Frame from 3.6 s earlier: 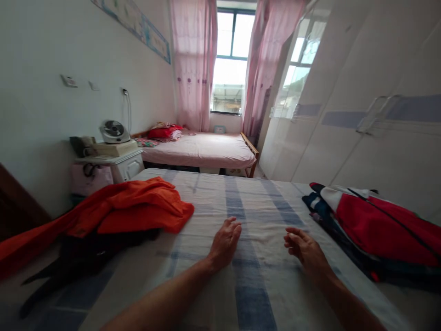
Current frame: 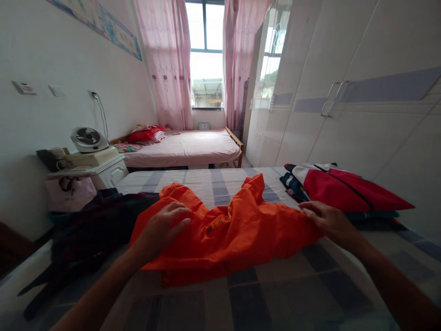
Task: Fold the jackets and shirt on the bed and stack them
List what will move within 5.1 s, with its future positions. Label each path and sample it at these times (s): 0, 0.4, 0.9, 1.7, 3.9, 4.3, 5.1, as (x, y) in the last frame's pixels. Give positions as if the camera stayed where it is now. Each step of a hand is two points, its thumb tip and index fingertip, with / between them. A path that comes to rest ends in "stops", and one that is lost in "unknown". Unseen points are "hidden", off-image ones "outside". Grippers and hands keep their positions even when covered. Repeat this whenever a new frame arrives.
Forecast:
orange hooded jacket: (227, 234) (225, 229) (229, 261) (227, 247) (231, 194) (233, 196) (223, 204)
left hand: (189, 220)/(193, 215) (198, 203)/(198, 207) (180, 243)/(187, 236) (210, 234)/(215, 244) (183, 158)/(181, 156) (196, 228)/(201, 209) (186, 203)/(182, 215)
right hand: (306, 210)/(299, 208) (272, 200)/(270, 201) (293, 220)/(292, 227) (241, 204)/(241, 207) (287, 170)/(285, 169) (294, 200)/(296, 198) (306, 196)/(301, 196)

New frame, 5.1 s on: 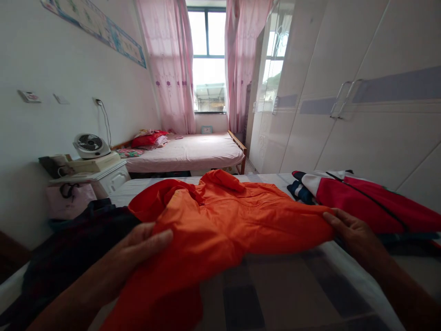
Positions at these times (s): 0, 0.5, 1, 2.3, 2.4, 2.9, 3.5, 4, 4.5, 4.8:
orange hooded jacket: (220, 230) (238, 241) (232, 241) (232, 244) (232, 243) (233, 233) (226, 233) (216, 188) (208, 162) (208, 207)
left hand: (173, 232)/(169, 244) (160, 218)/(155, 212) (110, 219)/(122, 199) (168, 218)/(172, 213) (173, 212)/(178, 207) (195, 196)/(189, 200) (184, 185)/(189, 180) (180, 133)/(178, 133) (170, 168)/(172, 154) (176, 229)/(176, 214)
right hand: (323, 215)/(315, 213) (317, 230)/(315, 230) (308, 235)/(307, 231) (282, 200)/(285, 198) (281, 199)/(284, 197) (274, 186)/(278, 191) (286, 183)/(277, 178) (278, 156)/(275, 153) (293, 171)/(293, 165) (295, 219)/(289, 211)

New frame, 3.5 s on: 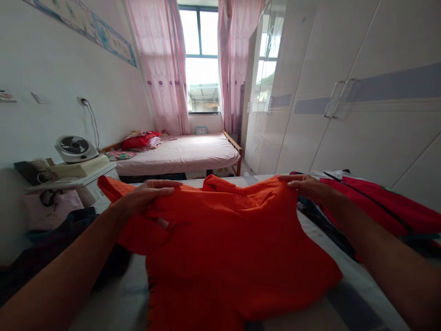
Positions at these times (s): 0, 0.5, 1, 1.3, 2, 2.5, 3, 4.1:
orange hooded jacket: (224, 244) (212, 194) (203, 166) (204, 214) (206, 223) stops
left hand: (176, 192)/(182, 186) (171, 134)/(169, 134) (160, 174)/(162, 158) (168, 242)/(169, 224) (170, 248)/(174, 233) (200, 200)/(201, 194) (206, 205)/(205, 194) (173, 232)/(171, 219)
right hand: (286, 186)/(276, 180) (277, 157)/(273, 155) (293, 174)/(293, 167) (296, 224)/(290, 215) (283, 211)/(281, 201) (269, 189)/(273, 198) (266, 187)/(268, 186) (297, 224)/(296, 215)

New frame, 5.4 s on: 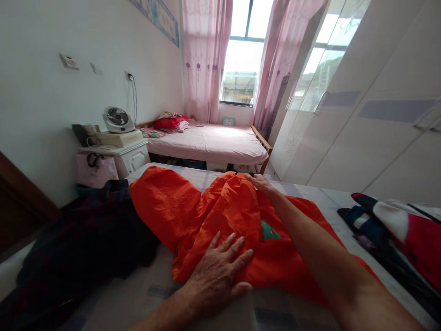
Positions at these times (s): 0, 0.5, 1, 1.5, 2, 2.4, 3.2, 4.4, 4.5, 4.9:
orange hooded jacket: (234, 225) (235, 220) (246, 231) (251, 232) (254, 235) (244, 235) (240, 233) (236, 237) (234, 237) (239, 235)
left hand: (251, 290)/(254, 251) (251, 290)/(256, 255) (251, 287)/(257, 255) (225, 254)/(233, 235) (246, 259)/(251, 236) (237, 231)/(236, 220) (232, 173)/(231, 171) (218, 215)/(220, 220) (218, 216)/(221, 220) (218, 205)/(221, 207)
right hand: (244, 176)/(248, 179) (259, 173)/(257, 169) (340, 236)/(339, 239) (349, 268)/(329, 260) (287, 259)/(277, 232) (314, 239)/(302, 224) (313, 203)/(308, 200) (255, 193)/(249, 198) (251, 195)/(245, 197) (280, 222)/(269, 204)

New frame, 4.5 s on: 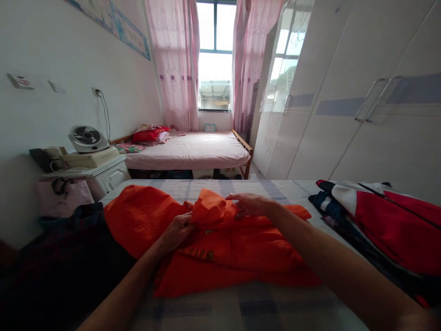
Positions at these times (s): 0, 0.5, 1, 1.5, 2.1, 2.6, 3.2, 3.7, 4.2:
orange hooded jacket: (217, 241) (220, 238) (230, 242) (238, 246) (238, 244) (233, 242) (226, 244) (237, 241) (245, 250)
left hand: (198, 223)/(203, 227) (198, 213)/(202, 214) (234, 227)/(230, 221) (235, 229)/(239, 225) (242, 225)/(238, 211) (236, 233)/(233, 214) (133, 201)/(131, 193) (200, 248)/(209, 234) (205, 216)/(198, 194)
right hand: (229, 198)/(225, 201) (254, 218)/(243, 203) unknown

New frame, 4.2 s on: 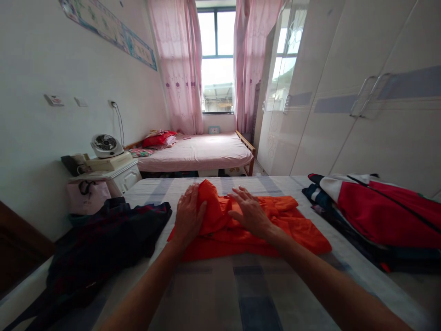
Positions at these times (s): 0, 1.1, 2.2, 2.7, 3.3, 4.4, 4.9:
orange hooded jacket: (238, 228) (235, 230) (287, 221) (276, 220) (275, 228) (266, 237) (260, 242)
left hand: (206, 202)/(201, 186) (200, 216)/(197, 218) (314, 207)/(317, 208) (305, 249)/(302, 224) (254, 204)/(248, 208) (256, 212)/(247, 199) (254, 212)/(252, 210)
right hand: (232, 213)/(230, 200) (228, 219)/(226, 197) (289, 221)/(283, 221) (318, 231)/(306, 217) (309, 222)/(305, 213) (281, 203)/(274, 194) (269, 209)/(263, 203)

